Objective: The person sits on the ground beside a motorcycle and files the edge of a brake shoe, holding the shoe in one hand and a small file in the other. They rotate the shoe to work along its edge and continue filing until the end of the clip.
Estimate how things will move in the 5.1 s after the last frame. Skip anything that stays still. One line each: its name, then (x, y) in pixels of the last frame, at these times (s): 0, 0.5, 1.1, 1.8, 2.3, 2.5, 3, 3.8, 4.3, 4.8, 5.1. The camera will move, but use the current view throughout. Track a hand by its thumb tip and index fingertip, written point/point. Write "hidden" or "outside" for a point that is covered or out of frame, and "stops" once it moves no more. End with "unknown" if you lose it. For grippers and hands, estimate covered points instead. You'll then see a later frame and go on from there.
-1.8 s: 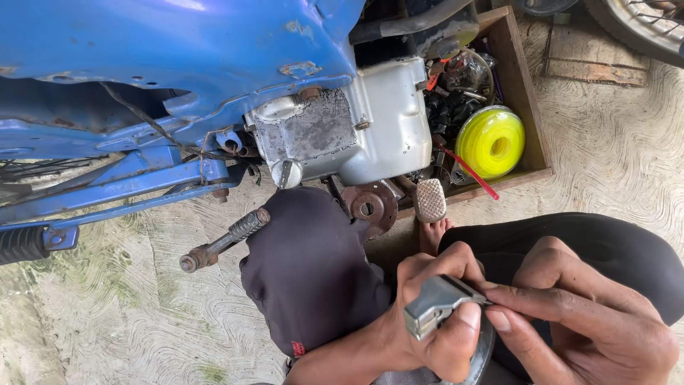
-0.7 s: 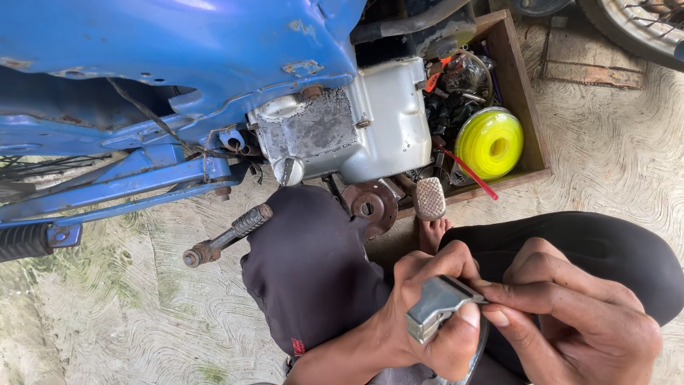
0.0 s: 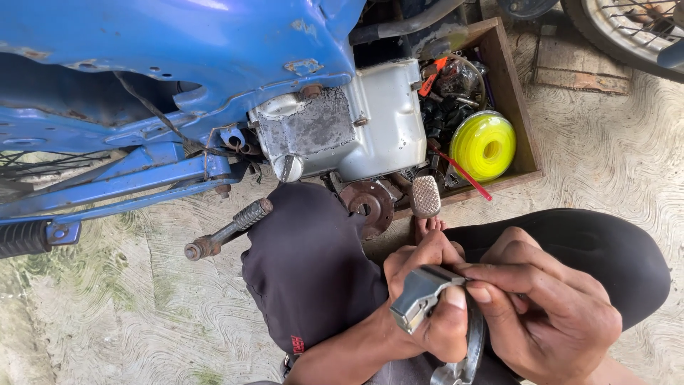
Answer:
curved metal brake shoe: (430, 284) (432, 290) (437, 288) (448, 293) (431, 290) (438, 296) (431, 284) (434, 282) (426, 274) (430, 280) (432, 278)
small thin file: (466, 279) (474, 294) (481, 293) (474, 284) (473, 294) (476, 296) (471, 288) (469, 280) (466, 280) (463, 273) (470, 282)
left hand: (462, 294)/(460, 277) (464, 302)/(466, 287) (472, 301)/(469, 288) (469, 289)/(460, 278) (463, 302)/(461, 288) (465, 303)/(461, 288) (461, 297)/(460, 285) (463, 293)/(456, 283) (455, 294)/(458, 284) (454, 290)/(452, 279) (459, 296)/(459, 289)
right hand: (468, 284)/(470, 280) (475, 300)/(476, 288) (484, 298)/(481, 282) (480, 295)/(479, 282) (472, 305)/(474, 277) (475, 303)/(476, 282) (469, 294)/(469, 270) (468, 284)/(469, 268) (466, 284)/(466, 265) (468, 272)/(468, 263) (472, 289)/(473, 273)

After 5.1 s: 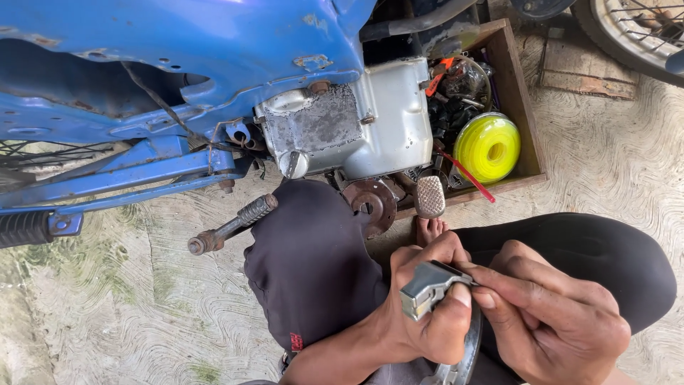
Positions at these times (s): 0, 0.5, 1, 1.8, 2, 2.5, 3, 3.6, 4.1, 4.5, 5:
small thin file: (472, 282) (472, 282) (468, 268) (472, 278) (475, 276) (474, 281) (474, 278) (472, 277) (468, 271) (473, 276) (473, 288)
right hand: (474, 290)/(475, 274) (469, 286)/(469, 264) (469, 273)/(467, 256) (470, 284)/(472, 263) (475, 282)/(479, 267) (474, 289)/(479, 271) (476, 283)/(474, 267) (473, 279)/(470, 265) (471, 275)/(471, 262) (473, 281)/(481, 262) (475, 297)/(474, 272)

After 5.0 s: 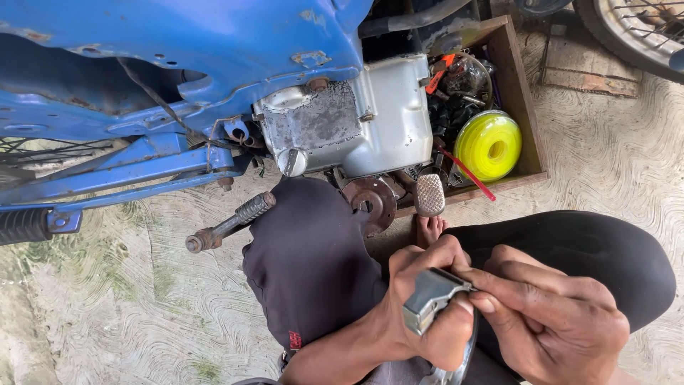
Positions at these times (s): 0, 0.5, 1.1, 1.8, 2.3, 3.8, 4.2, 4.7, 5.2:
curved metal brake shoe: (438, 288) (430, 285) (427, 269) (435, 281) (433, 282) (435, 269) (433, 276) stops
small thin file: (472, 289) (468, 289) (470, 274) (473, 285) (468, 278) (467, 269) (468, 279) stops
left hand: (465, 301)/(460, 292) (461, 303)/(455, 289) (459, 293)/(455, 279) (464, 299)/(461, 282) (465, 295)/(458, 281) (460, 284)/(460, 275) (459, 293)/(462, 282) (459, 293)/(459, 292) (458, 297)/(460, 292)
right hand: (474, 298)/(474, 273) (466, 297)/(463, 273) (475, 288)/(460, 263) (474, 298)/(463, 272) (475, 284)/(475, 268) (471, 280)/(465, 260) (470, 291)/(465, 266) (473, 293)/(471, 267) (468, 294)/(464, 270)

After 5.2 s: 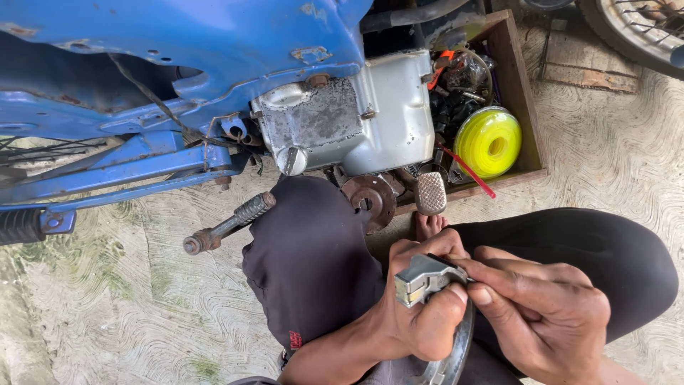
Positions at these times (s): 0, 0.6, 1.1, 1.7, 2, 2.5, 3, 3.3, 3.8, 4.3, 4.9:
curved metal brake shoe: (431, 269) (433, 277) (433, 268) (433, 271) (431, 262) (428, 264) (431, 262) (440, 274) (420, 268) (416, 278) (425, 285)
left hand: (458, 294)/(460, 290) (463, 292)/(462, 289) (459, 284)/(458, 282) (460, 286)/(457, 282) (454, 287)/(471, 283) (454, 288)/(455, 285) (455, 286)/(460, 286) (469, 289)/(464, 290) (449, 295)/(457, 283) (445, 293)/(455, 276) (461, 298)/(458, 277)
right hand: (468, 291)/(464, 267) (465, 285)/(465, 264) (468, 281)/(466, 255) (469, 283)/(465, 257) (470, 288)/(466, 261) (464, 290)/(459, 255) (470, 286)/(463, 257) (468, 285)/(462, 255) (473, 295)/(451, 257) (465, 298)/(454, 268) (463, 292)/(464, 270)

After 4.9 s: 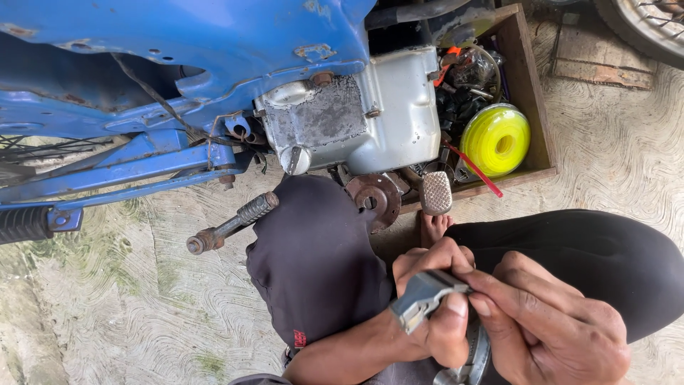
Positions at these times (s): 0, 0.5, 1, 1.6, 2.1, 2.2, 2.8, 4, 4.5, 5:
curved metal brake shoe: (430, 289) (440, 279) (431, 279) (433, 272) (438, 288) (434, 284) (443, 280) (444, 295) (440, 290) (435, 290)
small thin file: (469, 290) (475, 278) (477, 292) (473, 281) (476, 295) (474, 291) (478, 283) (480, 300) (477, 291) (473, 290)
left hand: (467, 303)/(464, 281) (471, 299)/(468, 285) (461, 301)/(462, 290) (463, 295)/(463, 288) (465, 309)/(466, 291) (462, 308)/(464, 284) (465, 296)/(466, 287) (465, 307)/(459, 303) (461, 302)/(461, 291) (462, 305)/(465, 284)
right hand: (469, 296)/(470, 274) (474, 284)/(475, 261) (479, 300)/(476, 275) (475, 291)/(473, 266) (478, 304)/(473, 275) (477, 300)/(469, 271) (483, 290)/(483, 270) (476, 307)/(478, 275) (474, 296)/(475, 268) (473, 295)/(470, 268)

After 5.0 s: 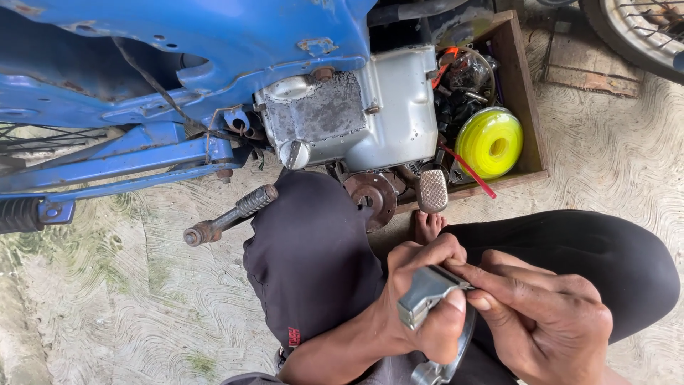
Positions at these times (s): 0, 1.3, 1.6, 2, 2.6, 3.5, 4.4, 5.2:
curved metal brake shoe: (432, 286) (422, 293) (429, 294) (422, 281) (440, 291) (430, 296) (430, 290) (418, 269)
left hand: (458, 300)/(460, 280) (455, 310)/(449, 289) (463, 300)/(458, 273) (454, 298)/(455, 278) (469, 295)/(459, 282) (456, 298)/(453, 280) (458, 305)/(459, 286) (419, 280)/(444, 281)
right hand: (468, 292)/(465, 264) (458, 302)/(453, 271) (463, 293)/(459, 265) (465, 300)/(452, 262) (480, 304)/(478, 273) (466, 293)/(465, 268) (470, 303)/(467, 275) (487, 283)/(472, 286)

